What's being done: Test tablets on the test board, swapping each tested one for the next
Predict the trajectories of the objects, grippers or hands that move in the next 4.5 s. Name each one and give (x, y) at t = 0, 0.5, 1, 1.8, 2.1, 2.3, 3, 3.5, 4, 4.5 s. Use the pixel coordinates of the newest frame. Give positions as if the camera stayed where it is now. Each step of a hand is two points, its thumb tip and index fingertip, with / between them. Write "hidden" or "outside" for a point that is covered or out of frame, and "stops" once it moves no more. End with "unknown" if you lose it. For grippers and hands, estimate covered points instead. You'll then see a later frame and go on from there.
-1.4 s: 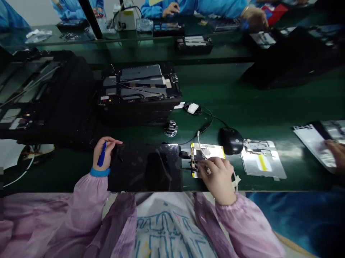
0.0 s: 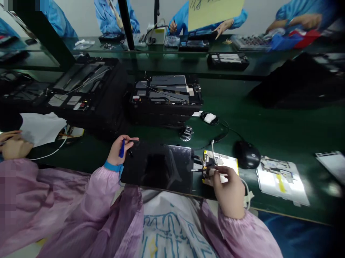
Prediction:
blue pen: (122, 148) (96, 182) (116, 181) (135, 170) (146, 170) (156, 173) (169, 175) (161, 168) (159, 171) (116, 156)
black tablet screen assembly: (158, 166) (169, 175) (162, 166) (161, 164) (162, 163) (162, 163) (162, 163) (162, 163) (162, 163) (159, 165)
left hand: (135, 143)/(129, 140) (116, 167)/(106, 171) (130, 174)/(127, 171) (148, 168)/(159, 177) (166, 170)/(167, 170) (173, 174)/(168, 176) (183, 178)/(181, 181) (178, 169)/(173, 170) (177, 174)/(176, 175) (127, 149)/(128, 149)
right hand: (216, 170)/(215, 170) (216, 181)/(206, 175) (200, 175)/(190, 164) (181, 170)/(184, 154) (176, 174)/(176, 156) (183, 178)/(178, 181) (192, 137)/(189, 140) (182, 171)/(178, 170) (177, 173)/(172, 175) (183, 169)/(187, 158)

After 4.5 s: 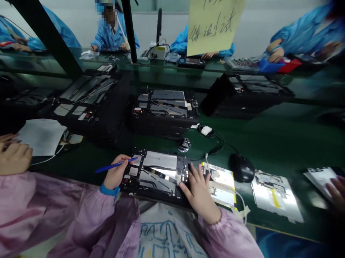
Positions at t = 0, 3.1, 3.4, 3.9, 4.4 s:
blue pen: (115, 165) (136, 125) (137, 122) (119, 184) (126, 176)
black tablet screen assembly: (157, 176) (217, 108) stops
black tablet screen assembly: (164, 105) (163, 108) (165, 107) (160, 181) (160, 181)
left hand: (127, 158)/(128, 159) (138, 118)/(134, 116) (138, 114)/(134, 116) (130, 173)/(125, 173) (131, 169)/(127, 170)
right hand: (182, 181)/(185, 170) (201, 133)/(207, 115) (194, 111)/(191, 109) (191, 202)/(198, 172) (167, 187)/(172, 169)

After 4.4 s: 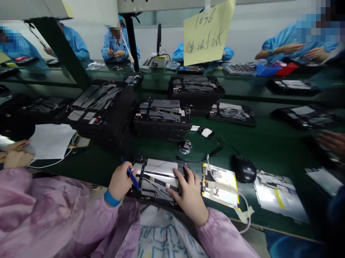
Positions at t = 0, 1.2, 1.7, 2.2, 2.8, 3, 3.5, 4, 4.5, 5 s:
blue pen: (131, 176) (119, 177) (120, 177) (121, 176) (141, 169) (189, 177) (205, 172) (208, 179) stops
black tablet screen assembly: (163, 182) (160, 173) (180, 202) (167, 182) (166, 177) (163, 166) stops
left hand: (135, 170)/(132, 170) (130, 162)/(123, 169) unknown
right hand: (170, 187)/(175, 170) (199, 190)/(184, 191) (207, 168)/(181, 174) unknown

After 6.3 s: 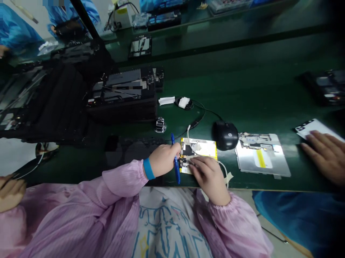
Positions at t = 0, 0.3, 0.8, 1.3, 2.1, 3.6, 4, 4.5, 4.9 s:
blue pen: (176, 159) (176, 158) (176, 159) (172, 160) (109, 145) (177, 159) (160, 156) (106, 146) (100, 153)
black tablet screen assembly: (139, 153) (139, 153) (139, 153) (139, 153) (138, 163) (136, 156) (136, 156) (137, 163) (139, 167)
left hand: (176, 155)/(178, 156) (175, 154)/(177, 155) (175, 154)/(178, 156) (179, 159)/(172, 157) (114, 142)/(110, 139) (178, 154)/(178, 157) (167, 151)/(160, 150) (112, 141)/(107, 139) (107, 148)/(100, 147)
right hand: (193, 165)/(190, 160) (189, 166)/(187, 159) (188, 166)/(185, 158) (187, 166)/(184, 159) (182, 169)/(182, 159) (186, 166)/(186, 157) (185, 168)/(184, 158) (190, 162)/(194, 157) (182, 161)/(190, 153)

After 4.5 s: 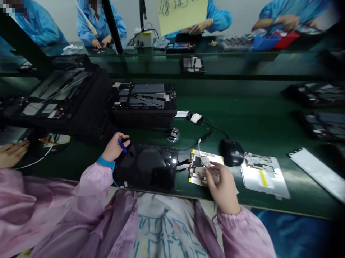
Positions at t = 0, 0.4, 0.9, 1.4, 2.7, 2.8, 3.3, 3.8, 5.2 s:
blue pen: (122, 145) (116, 151) (107, 156) (104, 153) stops
black tablet screen assembly: (147, 167) (149, 171) (149, 171) (147, 170) (148, 175) (148, 175) (146, 173) (150, 170) (150, 169)
clear protective film: hidden hidden hidden hidden (139, 172) (139, 171) (129, 177) (155, 204) (180, 158)
left hand: (129, 141)/(124, 139) (124, 147)/(116, 145) (119, 150)/(110, 150) (116, 147)/(110, 149) (114, 147)/(109, 152) (114, 147)/(109, 152) (115, 149)/(108, 151) (116, 149)/(110, 150) (118, 148)/(111, 149)
right hand: (205, 171)/(208, 167) (196, 170)/(202, 163) (184, 181)/(188, 166) (152, 182)/(158, 163) (123, 146)/(123, 143) (122, 144)/(122, 143) (138, 166)/(139, 169) (175, 178)/(169, 179) (207, 107)/(191, 113)

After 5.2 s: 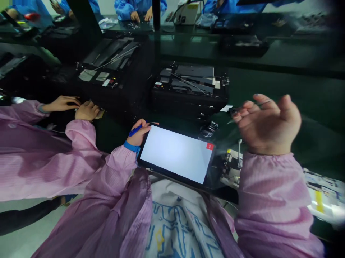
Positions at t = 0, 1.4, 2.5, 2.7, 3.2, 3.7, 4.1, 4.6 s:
clear protective film: (221, 150) (177, 155) hidden hidden hidden hidden hidden hidden
left hand: (152, 127)/(143, 127) (149, 123)/(142, 126) (147, 122)/(142, 126) (148, 123)/(143, 126) (149, 123)/(143, 126) stops
right hand: (288, 93)/(260, 99) (159, 174)/(148, 167) (203, 175)/(212, 153) (202, 175)/(211, 153) (204, 175)/(210, 152) (209, 175)/(219, 154) (188, 179)/(190, 166) (185, 179)/(180, 170)

